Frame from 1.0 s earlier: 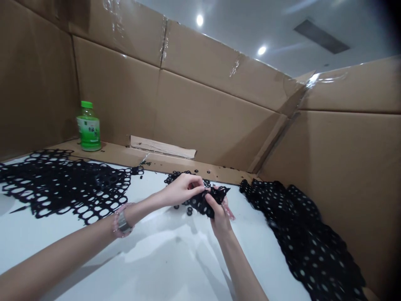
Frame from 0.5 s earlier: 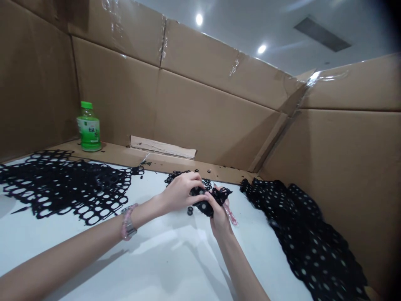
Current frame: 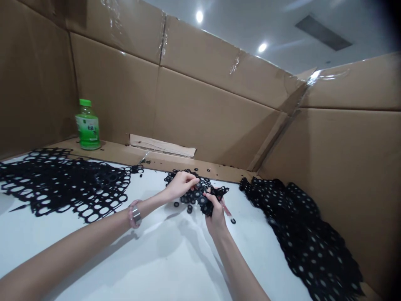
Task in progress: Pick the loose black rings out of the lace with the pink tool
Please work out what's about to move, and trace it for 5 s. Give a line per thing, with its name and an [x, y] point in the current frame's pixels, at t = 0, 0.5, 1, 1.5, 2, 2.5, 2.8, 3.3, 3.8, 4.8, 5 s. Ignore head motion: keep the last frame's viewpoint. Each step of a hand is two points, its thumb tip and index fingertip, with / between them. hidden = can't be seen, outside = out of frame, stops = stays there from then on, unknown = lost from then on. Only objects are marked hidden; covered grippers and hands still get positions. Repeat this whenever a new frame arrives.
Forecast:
black perforated lace strip: [208, 199] [208, 197] [210, 199] [214, 198] [212, 198] [215, 197] [225, 194] [237, 195] [195, 240] [183, 243] [181, 240]
pink pen-like tool: [226, 208] [228, 210] [229, 211] [227, 212] [230, 210] [232, 208] [246, 207] [260, 208] [218, 225] [172, 231] [170, 231]
left hand: [198, 178]/[194, 188] [192, 179]/[194, 182] [203, 184]/[199, 187] [207, 191]/[204, 194] [203, 178]/[194, 190] [189, 172]/[186, 178] [201, 181]/[201, 181] [219, 222]/[220, 210] [178, 233]/[174, 239] [127, 255]/[116, 261] [125, 251]/[116, 260]
right hand: [207, 194]/[213, 192] [205, 194]/[210, 192] [209, 193]/[214, 192] [209, 193]/[215, 187] [210, 193]/[216, 188] [213, 193]/[216, 189] [231, 188]/[232, 186] [244, 187]/[243, 185] [193, 229]/[199, 220] [141, 231]/[154, 235] [142, 237]/[153, 240]

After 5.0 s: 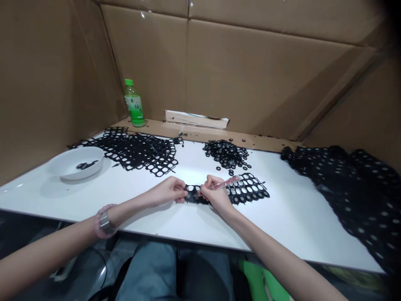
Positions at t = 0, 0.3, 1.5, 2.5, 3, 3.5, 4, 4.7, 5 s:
black perforated lace strip: [233, 191] [233, 189] [234, 189] [237, 191] [236, 191] [213, 188] [214, 186] [210, 183] [215, 183]
pink pen-like tool: [222, 184] [222, 184] [228, 184] [229, 186] [227, 187] [235, 186] [235, 186] [230, 187] [223, 189]
left hand: [190, 194]/[185, 199] [190, 194]/[188, 198] [187, 193]/[186, 198] [195, 188]/[189, 192] [195, 189]/[195, 190] [195, 191]/[192, 184] [199, 191]/[193, 192] [201, 187]/[192, 185] [203, 188]/[194, 186]
right hand: [200, 187]/[209, 189] [200, 187]/[207, 190] [206, 189]/[213, 191] [205, 185]/[214, 190] [203, 186]/[210, 192] [214, 184]/[223, 188] [214, 189]/[221, 192] [210, 189]/[217, 193] [205, 190]/[213, 196]

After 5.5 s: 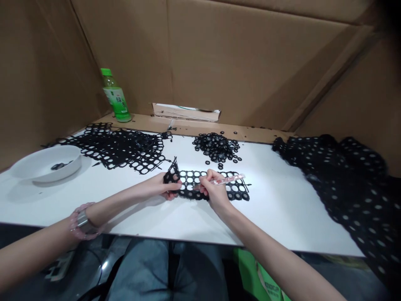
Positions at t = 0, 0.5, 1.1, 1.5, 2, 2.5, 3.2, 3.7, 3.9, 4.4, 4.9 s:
pink pen-like tool: [223, 181] [228, 183] [223, 183] [215, 187] [229, 185] [228, 187] [222, 188] [231, 185] stops
left hand: [184, 186]/[180, 186] [194, 190]/[181, 187] [193, 192]/[178, 182] [192, 192]/[177, 182] [193, 194]/[186, 190] [190, 192]/[188, 182] [190, 191]/[185, 182] [196, 191]/[189, 189] [197, 194]/[190, 193] [195, 191]/[193, 188] [198, 195]/[195, 180]
right hand: [199, 177]/[209, 183] [205, 177]/[215, 185] [200, 185]/[208, 190] [195, 188]/[203, 193] [205, 183]/[214, 188] [203, 186]/[211, 191] [199, 188]/[207, 194] [208, 179]/[218, 186] [212, 179]/[221, 186] [210, 189]/[217, 192] [209, 189]/[217, 192]

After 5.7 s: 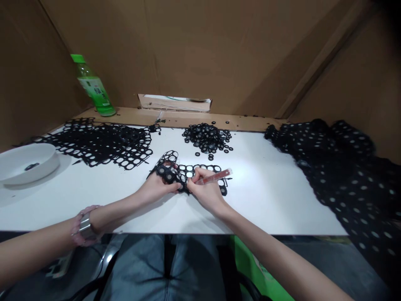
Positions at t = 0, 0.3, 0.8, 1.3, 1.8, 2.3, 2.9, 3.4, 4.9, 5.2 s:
pink pen-like tool: [214, 177] [218, 176] [228, 176] [229, 175] [222, 175] [227, 173] [234, 175] [231, 176] [229, 181] [222, 185]
left hand: [184, 184]/[178, 172] [182, 181]/[176, 173] [183, 184]/[185, 173] [190, 183]/[186, 170] [187, 185]/[186, 173] [185, 184]/[183, 172] [202, 186]/[195, 173] [196, 187]/[191, 174] [193, 187]/[191, 175] [194, 185]/[194, 171]
right hand: [191, 181]/[199, 185] [193, 178]/[200, 183] [205, 169]/[215, 175] [204, 172]/[213, 177] [199, 180]/[207, 182] [202, 174]/[212, 179] [214, 169]/[224, 176] [207, 181]/[215, 183] [206, 184]/[213, 188] [203, 184]/[211, 191]

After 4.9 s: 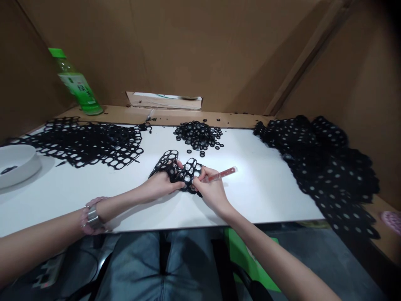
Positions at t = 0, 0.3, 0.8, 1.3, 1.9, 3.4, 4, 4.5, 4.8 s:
black perforated lace strip: [180, 172] [181, 171] [181, 173] [181, 173] [181, 172] [177, 172] [164, 161] [185, 167] [171, 177]
pink pen-like tool: [218, 176] [212, 180] [223, 177] [220, 177] [217, 178] [211, 193] [211, 189] [241, 127] [186, 164]
left hand: [184, 183]/[183, 172] [185, 181]/[185, 168] [182, 182]/[182, 177] [185, 185]/[184, 174] [188, 186]/[187, 169] [183, 185]/[182, 174] [178, 173]/[172, 165] [152, 241]/[168, 212] [165, 151]/[170, 147]
right hand: [197, 180]/[203, 183] [194, 180]/[201, 186] [199, 182]/[205, 185] [199, 182]/[205, 185] [197, 183]/[203, 187] [193, 188]/[199, 195] [193, 166]/[205, 172] [213, 121]/[228, 121] [175, 158]/[178, 150]

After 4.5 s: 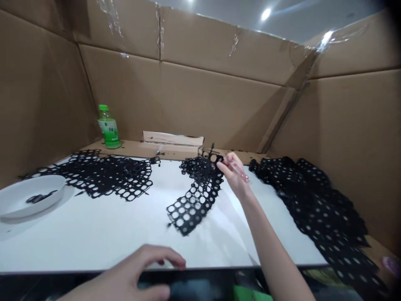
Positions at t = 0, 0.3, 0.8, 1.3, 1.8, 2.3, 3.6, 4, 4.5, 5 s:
black perforated lace strip: [195, 201] [185, 210] [183, 203] [181, 202] [179, 203] [182, 203] [191, 202] [193, 203] [188, 199] [193, 200]
pink pen-like tool: [238, 171] [197, 198] [205, 177] [198, 183] [199, 189] [202, 183] [213, 187] [218, 183] [221, 181] [227, 179]
left hand: [168, 273]/[179, 245] [182, 187]/[184, 183] [172, 180]/[170, 182] [170, 180]/[170, 183] [169, 180]/[168, 183] [170, 181]/[169, 183] [197, 156]/[194, 159] [196, 161]/[198, 165] [190, 165]/[188, 162] [163, 180]/[166, 182]
right hand: [218, 165]/[229, 165] [188, 193]/[192, 186] [193, 167]/[191, 169] [182, 179]/[184, 186] [180, 182]/[183, 189] [190, 173]/[186, 178] [199, 176]/[210, 182] [207, 172]/[215, 178] [204, 171]/[213, 175] [212, 167]/[218, 170]

